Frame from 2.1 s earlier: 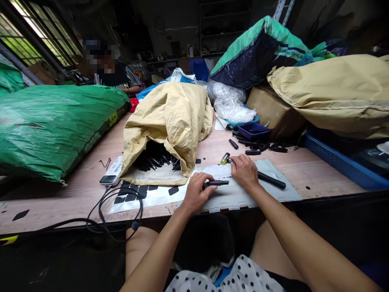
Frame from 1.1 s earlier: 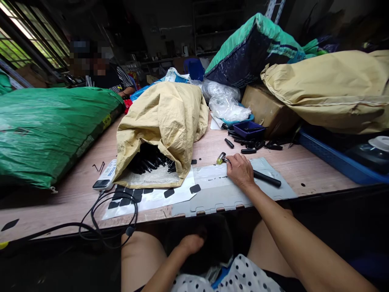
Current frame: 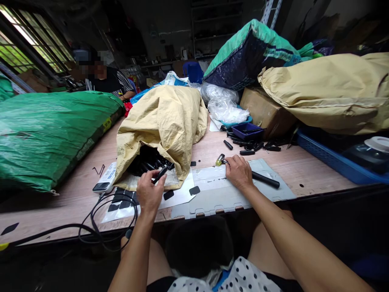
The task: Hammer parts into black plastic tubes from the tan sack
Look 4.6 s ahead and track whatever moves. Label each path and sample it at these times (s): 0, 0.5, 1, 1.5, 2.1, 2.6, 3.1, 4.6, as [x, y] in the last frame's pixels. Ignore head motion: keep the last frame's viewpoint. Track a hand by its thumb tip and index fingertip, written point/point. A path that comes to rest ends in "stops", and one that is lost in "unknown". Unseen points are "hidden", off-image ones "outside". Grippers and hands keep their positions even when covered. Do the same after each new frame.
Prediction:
small hammer with yellow tip and black handle: [247, 172] [247, 173] [249, 173] [244, 180] [237, 186] [238, 183] [248, 171] [248, 170]
black plastic tube: [159, 175] [205, 176] [205, 177] [205, 178] [204, 177] [205, 176] [204, 177] [207, 177]
left hand: [164, 174]/[161, 173] [207, 179]/[206, 175] stops
right hand: [228, 164]/[226, 161] [228, 164]/[226, 161] [228, 164]/[226, 161] [223, 167]/[218, 162] [219, 171]/[212, 167] [217, 173]/[210, 168] [227, 162]/[222, 158] [212, 183]/[210, 176]

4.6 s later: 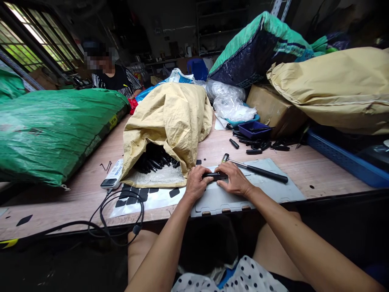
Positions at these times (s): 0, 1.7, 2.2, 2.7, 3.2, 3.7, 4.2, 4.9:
small hammer with yellow tip and black handle: [255, 170] [255, 170] [255, 170] [255, 170] [254, 171] [255, 171] [246, 181] [255, 177]
left hand: [211, 178]/[211, 175] [217, 235]/[219, 232] [172, 158]/[172, 160] [172, 160]/[172, 161] [211, 180]/[211, 177] stops
right hand: [218, 182]/[216, 175] [231, 163]/[233, 162] [231, 163]/[233, 161] [231, 163]/[233, 161] [231, 163]/[233, 162] [232, 161]/[232, 161] [220, 172]/[215, 169] [227, 165]/[223, 162]

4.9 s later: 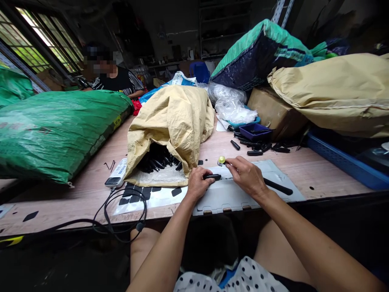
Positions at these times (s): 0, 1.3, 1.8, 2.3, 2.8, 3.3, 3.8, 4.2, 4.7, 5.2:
small hammer with yellow tip and black handle: [255, 177] [251, 171] [251, 171] [251, 172] [250, 172] [251, 171] [251, 172] [251, 172] [251, 174] [244, 186]
black plastic tube: hidden hidden hidden hidden hidden [171, 169] [209, 176] stops
left hand: [212, 180]/[213, 175] [214, 180]/[214, 177] [222, 242]/[216, 247] [221, 238]/[218, 237] [179, 161]/[180, 162] [174, 170]/[172, 170] [208, 179]/[209, 175] stops
right hand: [228, 165]/[224, 162] [229, 164]/[228, 162] [229, 164]/[229, 162] [229, 164]/[229, 162] [229, 164]/[229, 162] [229, 164]/[229, 162] [229, 164]/[229, 162] [230, 164]/[228, 161] [229, 162]/[223, 157] [221, 175]/[213, 171]

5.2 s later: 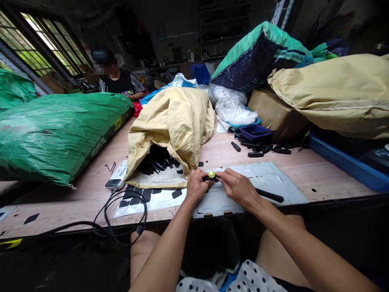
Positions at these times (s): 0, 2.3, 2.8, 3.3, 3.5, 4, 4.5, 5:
small hammer with yellow tip and black handle: [246, 187] [256, 171] [254, 170] [256, 171] stops
black plastic tube: hidden hidden hidden hidden hidden [175, 170] [214, 193] [209, 178]
left hand: [212, 181]/[213, 177] [243, 274]/[252, 254] unknown
right hand: [222, 177]/[214, 173] [235, 163]/[234, 161] stops

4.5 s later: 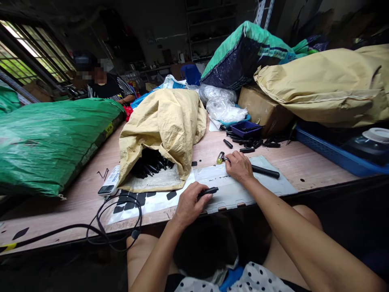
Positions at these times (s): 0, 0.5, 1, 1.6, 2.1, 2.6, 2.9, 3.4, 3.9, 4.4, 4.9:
small hammer with yellow tip and black handle: [248, 167] [248, 167] [249, 168] [249, 168] [243, 199] [236, 198] [232, 191] [232, 190] [241, 177] [240, 169] [240, 169]
black plastic tube: [207, 191] [203, 177] [204, 181] [201, 177] [204, 194] [202, 181] [200, 178] stops
left hand: [210, 193]/[210, 190] [205, 179]/[205, 176] [206, 183]/[206, 179] [204, 179]/[202, 175] [209, 199]/[206, 193] [205, 183]/[203, 179] [204, 180]/[202, 176] stops
right hand: [227, 161]/[226, 158] [228, 161]/[227, 158] [228, 161]/[227, 158] [228, 160]/[227, 158] [221, 187]/[216, 181] [215, 183]/[210, 177] [211, 178]/[207, 173] [210, 177]/[206, 172] [219, 165]/[216, 160] [222, 162]/[221, 159] [222, 162]/[221, 160]

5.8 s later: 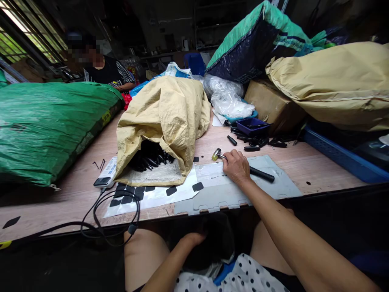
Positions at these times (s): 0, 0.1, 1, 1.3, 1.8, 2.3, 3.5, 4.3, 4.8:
small hammer with yellow tip and black handle: [244, 167] [244, 167] [244, 167] [243, 167] [244, 167] [245, 166] [249, 176] [248, 167] [248, 167]
black plastic tube: hidden hidden hidden [192, 168] [209, 171] [207, 172] [208, 172] [207, 172] [233, 251]

